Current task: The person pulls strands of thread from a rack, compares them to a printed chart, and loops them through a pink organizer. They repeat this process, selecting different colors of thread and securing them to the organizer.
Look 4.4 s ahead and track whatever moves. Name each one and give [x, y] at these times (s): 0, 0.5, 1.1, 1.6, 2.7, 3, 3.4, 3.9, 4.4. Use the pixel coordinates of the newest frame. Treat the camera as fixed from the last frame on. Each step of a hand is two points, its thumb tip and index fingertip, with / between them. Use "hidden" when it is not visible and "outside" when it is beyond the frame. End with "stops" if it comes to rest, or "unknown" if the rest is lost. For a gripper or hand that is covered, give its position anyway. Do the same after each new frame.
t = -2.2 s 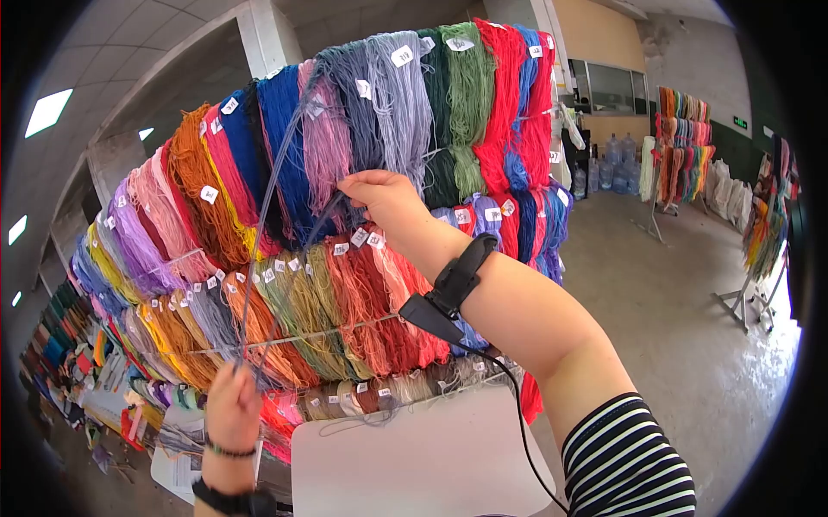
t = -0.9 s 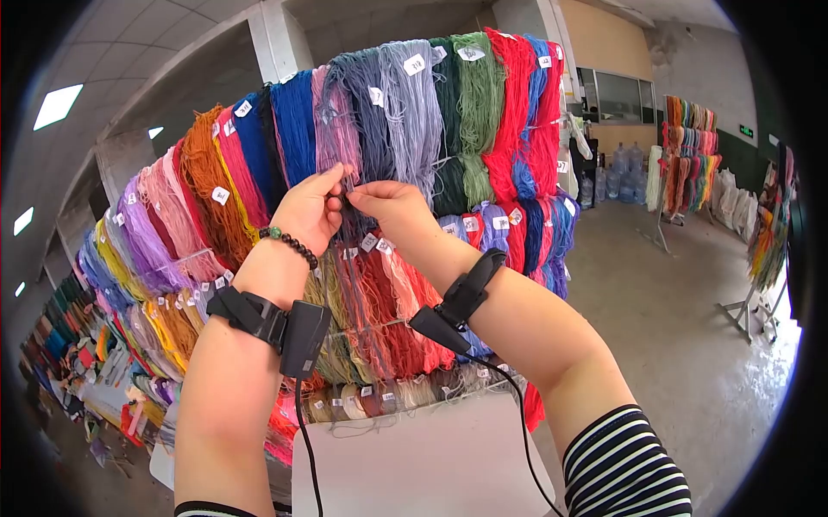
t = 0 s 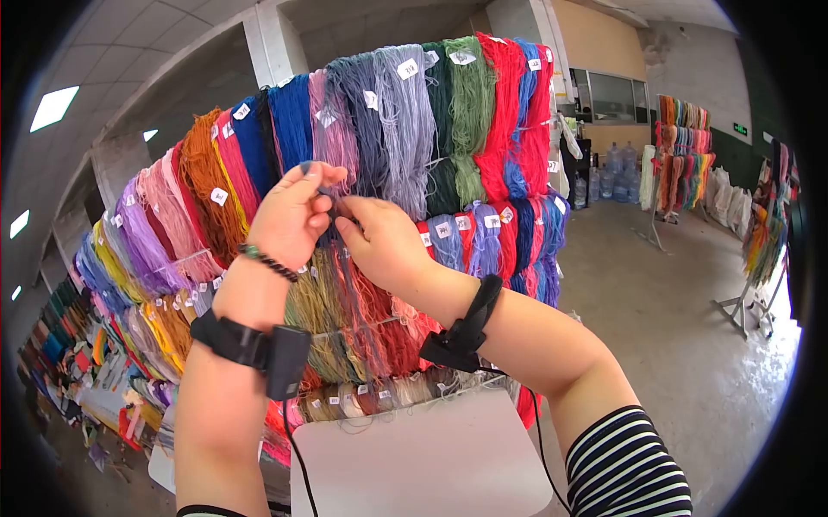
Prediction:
dark blue-gray thread strands: [331, 226] [213, 376] outside outside [111, 478] [120, 471] [96, 488] [131, 500] [161, 510]
left hand: [315, 169]/[326, 172] [201, 448]/[202, 455] outside unknown
right hand: [345, 218]/[349, 208] [419, 267]/[420, 257] outside outside unknown

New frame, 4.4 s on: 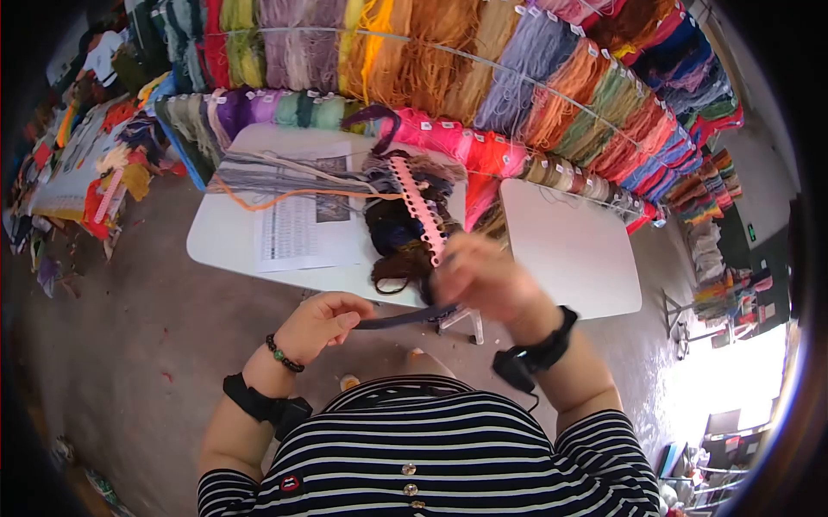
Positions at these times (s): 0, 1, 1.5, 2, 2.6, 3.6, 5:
dark blue-gray thread strands: [401, 318] [425, 196] [427, 212] [407, 195] [378, 171] [362, 210] [359, 216]
pink thread organizer with threads: [418, 209] [436, 204] [424, 210] [576, 88] [371, 179] [374, 215] [371, 216]
left hand: [354, 312]/[365, 308] [417, 206]/[408, 174] [400, 200]/[391, 195] [370, 174]/[367, 166] [308, 223]/[299, 202] [356, 216]/[350, 202] [355, 216]/[345, 201]
right hand: [472, 253]/[460, 253] [433, 197]/[428, 204] [434, 209]/[435, 213] [583, 89]/[569, 88] [381, 169]/[377, 175] [371, 207]/[370, 218] [363, 206]/[371, 218]

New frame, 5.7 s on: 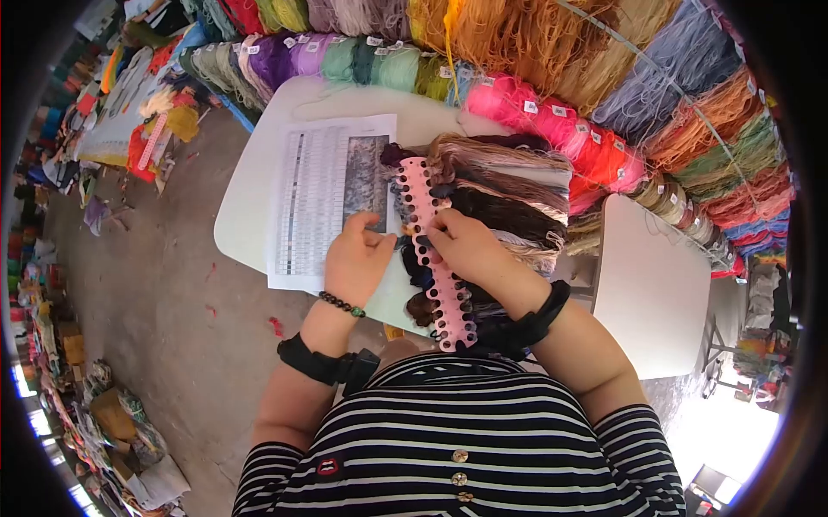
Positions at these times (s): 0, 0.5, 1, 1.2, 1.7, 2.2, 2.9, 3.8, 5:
dark blue-gray thread strands: [411, 240] [422, 241] [447, 245] [431, 246] [348, 254] [311, 301] [379, 276] stops
left hand: [384, 242]/[374, 221] [386, 230]/[385, 209] [418, 257]/[427, 213] [395, 245]/[399, 214] [280, 260]/[286, 255] [210, 310]/[220, 331] [247, 290]/[263, 282] [690, 137]/[678, 133] [718, 51]/[712, 51]
right hand: [432, 231]/[436, 235] [439, 234]/[437, 230] [439, 231]/[433, 229] [431, 234]/[429, 226] [433, 236]/[431, 224] [438, 236]/[433, 223] [510, 232]/[505, 218] [735, 87]/[736, 71] [732, 89]/[733, 80]

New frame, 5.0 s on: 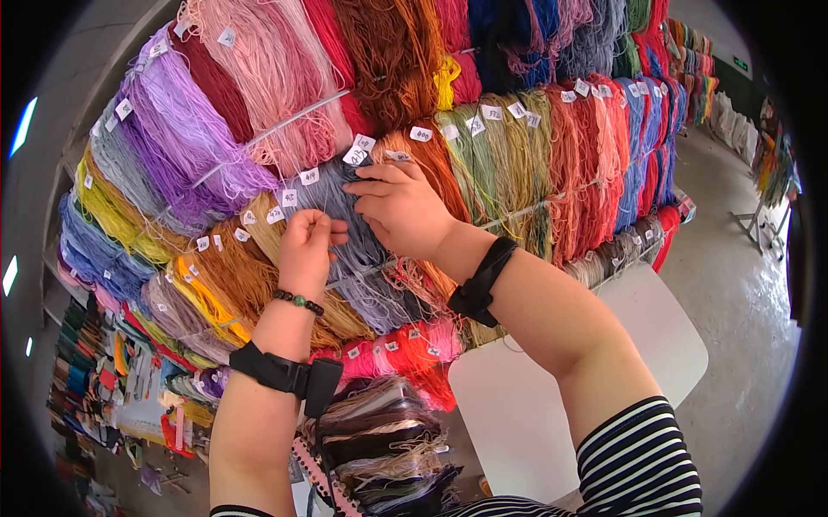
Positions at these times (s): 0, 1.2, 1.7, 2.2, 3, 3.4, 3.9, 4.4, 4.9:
light lavender-gray thread strands: hidden hidden hidden hidden hidden hidden [340, 243] [324, 229] [324, 249]
left hand: [328, 215]/[332, 218] [330, 224]/[331, 223] [329, 224]/[334, 223] [315, 218]/[327, 221] [162, 493]/[166, 493] [232, 375]/[243, 361] [334, 226]/[344, 225] [322, 223]/[330, 225] [327, 223]/[336, 222]
right hand: [373, 217]/[363, 210] [372, 215]/[365, 211] [370, 215]/[364, 210] [370, 215]/[365, 211] [354, 246]/[356, 239] [351, 230]/[351, 228] [358, 232]/[355, 234] [350, 227]/[354, 218] [354, 224]/[355, 225]

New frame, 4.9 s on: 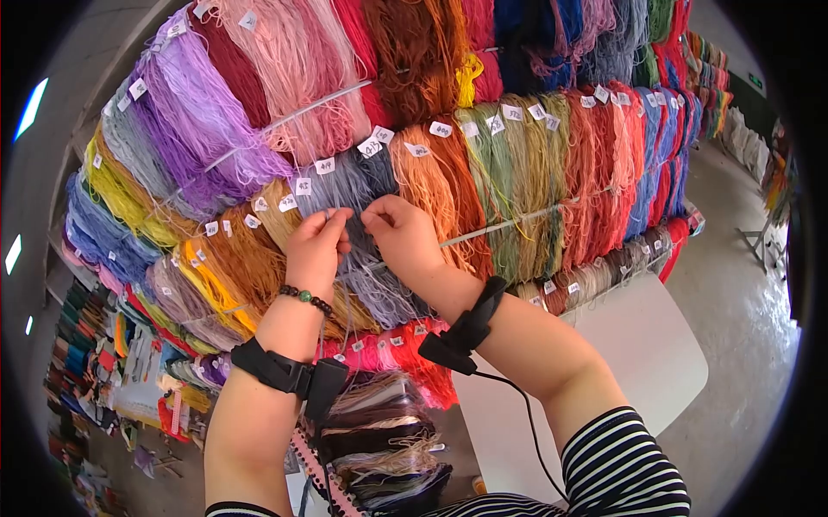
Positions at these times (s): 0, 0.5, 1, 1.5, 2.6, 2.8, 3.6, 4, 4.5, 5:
light lavender-gray thread strands: [336, 239] [342, 258] [239, 382] [214, 458] [342, 341] [340, 342] [339, 332] [343, 299] [245, 407] hidden
left hand: [341, 213]/[350, 213] [330, 205]/[342, 203] [163, 435]/[164, 430] [148, 474]/[151, 470] [325, 249]/[339, 248] [321, 251]/[334, 251] [327, 239]/[340, 237] [332, 199]/[349, 201] [183, 431]/[188, 439] outside
right hand: [368, 216]/[369, 217] [364, 251]/[361, 247] [399, 239]/[396, 234] [361, 221]/[367, 220] [361, 224]/[367, 215] [360, 216]/[366, 211] [360, 226]/[360, 229] [359, 253]/[359, 244] [427, 297]/[425, 287] [282, 445]/[283, 438]

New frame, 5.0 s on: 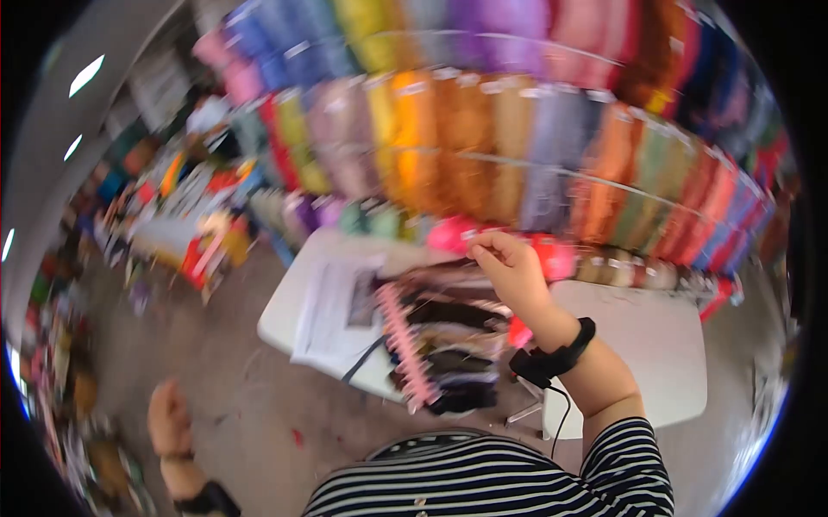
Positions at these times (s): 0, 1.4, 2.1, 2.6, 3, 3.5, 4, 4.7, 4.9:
light lavender-gray thread strands: hidden [213, 375] [264, 433] [333, 417] [501, 303] [460, 319] [390, 326] [379, 339] [377, 340]
left hand: [172, 394]/[175, 386] [240, 429]/[249, 434] [247, 420]/[261, 413] [327, 411]/[339, 412] [365, 349]/[372, 348] [377, 335]/[378, 332] [388, 333]/[381, 324] [364, 348]/[356, 336] [365, 346]/[358, 337]
right hand: [476, 248]/[472, 246] [152, 350]/[163, 367] [260, 440]/[261, 434] [335, 409]/[334, 412] [536, 190]/[536, 183] [394, 328]/[400, 336] [392, 319]/[398, 331] stops

